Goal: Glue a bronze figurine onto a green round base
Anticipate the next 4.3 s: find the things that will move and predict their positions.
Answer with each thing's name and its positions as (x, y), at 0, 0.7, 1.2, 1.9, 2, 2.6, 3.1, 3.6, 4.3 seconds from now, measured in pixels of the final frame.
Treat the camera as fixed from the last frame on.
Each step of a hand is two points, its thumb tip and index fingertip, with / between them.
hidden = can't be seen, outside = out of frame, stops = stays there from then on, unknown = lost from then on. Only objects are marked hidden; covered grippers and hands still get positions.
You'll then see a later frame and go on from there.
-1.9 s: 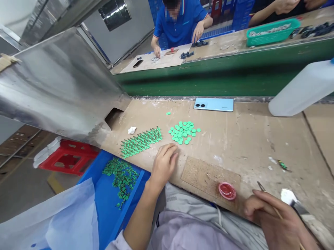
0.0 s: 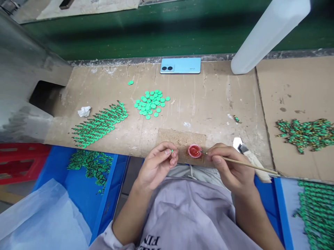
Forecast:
thin wooden glue brush: (242, 163) (220, 147) (216, 147) (245, 175) (242, 170) (245, 172) (239, 174) (232, 178) (225, 177)
green round base: (172, 151) (173, 152) (178, 154) (180, 161) (181, 159) (184, 158) (182, 158) (183, 160) (183, 162)
left hand: (173, 151)/(173, 150) (181, 155)/(178, 148) (183, 158)/(183, 150) (190, 168)/(182, 161) (187, 162)/(185, 157) (190, 163)/(188, 155) (192, 163)/(184, 156) (193, 165)/(187, 158) (190, 165)/(187, 161)
right hand: (211, 157)/(207, 157) (201, 145)/(198, 152) (198, 146)/(196, 152) (213, 169)/(206, 167) (213, 164)/(206, 161) (217, 166)/(209, 163) (213, 167)/(208, 165) (205, 171)/(198, 171) (198, 169)/(193, 172)

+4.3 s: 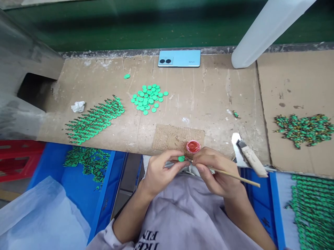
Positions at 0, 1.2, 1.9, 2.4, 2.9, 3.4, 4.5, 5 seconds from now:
thin wooden glue brush: (223, 173) (218, 143) (217, 143) (219, 151) (229, 170) (222, 168) (251, 182) (249, 119)
left hand: (188, 161)/(185, 157) (187, 158)/(182, 153) (187, 159)/(182, 153) (187, 156)/(182, 151) (191, 162)/(184, 156) (193, 164)/(185, 159) (187, 163)/(189, 163) (184, 160)/(185, 156)
right hand: (196, 165)/(191, 168) (199, 142)/(197, 148) (199, 141)/(197, 148) (199, 147)/(195, 147) (204, 162)/(200, 165) (200, 164)/(195, 168) (225, 171)/(212, 172) (240, 117)/(241, 112)

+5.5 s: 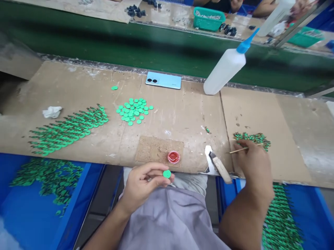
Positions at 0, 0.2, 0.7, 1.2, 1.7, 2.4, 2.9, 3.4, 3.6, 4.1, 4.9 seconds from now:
thin wooden glue brush: (245, 149) (246, 149) (200, 176) (197, 174) (200, 172) (198, 177) (199, 178) (199, 177) (199, 177) (201, 180) (200, 183)
green round base: (167, 174) (167, 175) (172, 173) (172, 176) (173, 179) (174, 191) (176, 194) (177, 193) (177, 194) (177, 194) (180, 200)
small bronze and green figurine: hidden hidden (179, 174) (178, 174) (179, 175) (178, 184) (180, 186) (181, 187) (182, 188) (183, 188) (183, 192)
left hand: (171, 179)/(168, 171) (172, 179)/(169, 172) (174, 179)/(175, 169) (176, 182)/(175, 171) (178, 184)/(177, 176) (177, 191)/(173, 191) (176, 192)/(175, 197) (175, 195)/(176, 190) (175, 195)/(176, 188) (178, 196)/(179, 191) (180, 205)/(183, 204)
right hand: (237, 146)/(235, 143) (239, 146)/(236, 144) (184, 179)/(181, 178) (180, 177)/(177, 175) (182, 178)/(179, 178) (182, 186)/(179, 187) (184, 187)/(181, 189) (186, 189)/(181, 191) (187, 190)/(182, 192) (186, 191)/(182, 191) (188, 195)/(182, 198)

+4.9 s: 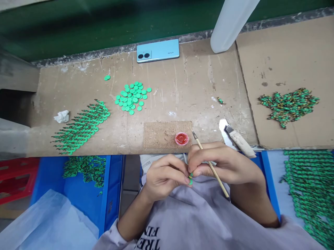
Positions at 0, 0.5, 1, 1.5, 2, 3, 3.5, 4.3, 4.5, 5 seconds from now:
left hand: (190, 186)/(193, 186) (195, 190)/(176, 184) (188, 184)/(170, 185) (191, 186)/(172, 185) (190, 188)/(171, 184) (188, 181)/(174, 185) (197, 189)/(181, 170) (195, 183)/(175, 173) (195, 184)/(177, 175) (192, 181)/(168, 182)
right hand: (196, 178)/(192, 180) (197, 179)/(192, 181) (192, 178)/(190, 174) (193, 178)/(192, 175) (191, 182)/(194, 178) (192, 177)/(191, 170) (194, 176)/(195, 172) (194, 174)/(194, 168) (195, 176)/(195, 171) (193, 177)/(193, 173)

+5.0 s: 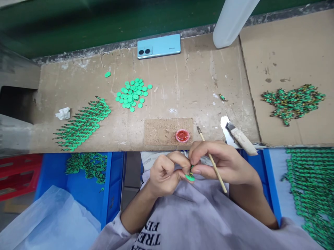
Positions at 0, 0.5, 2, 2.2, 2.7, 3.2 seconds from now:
thin wooden glue brush: (211, 159) (213, 156) (207, 159) (206, 156) (203, 154) (204, 154)
green round base: (189, 178) (192, 174) (187, 175) (188, 175) (183, 170) (181, 167)
small bronze and green figurine: (191, 169) (192, 166) (188, 169) (188, 168) (185, 161) (183, 158)
left hand: (193, 177)/(169, 177) (199, 180)/(181, 175) (194, 175)/(166, 173) (192, 174)/(168, 173) (192, 171)/(162, 166) (189, 170)/(163, 159)
right hand: (194, 173)/(194, 169) (194, 168)/(195, 164) (187, 170)/(190, 167) (187, 169)/(192, 164) (184, 165)/(183, 155) (185, 163)/(184, 154)

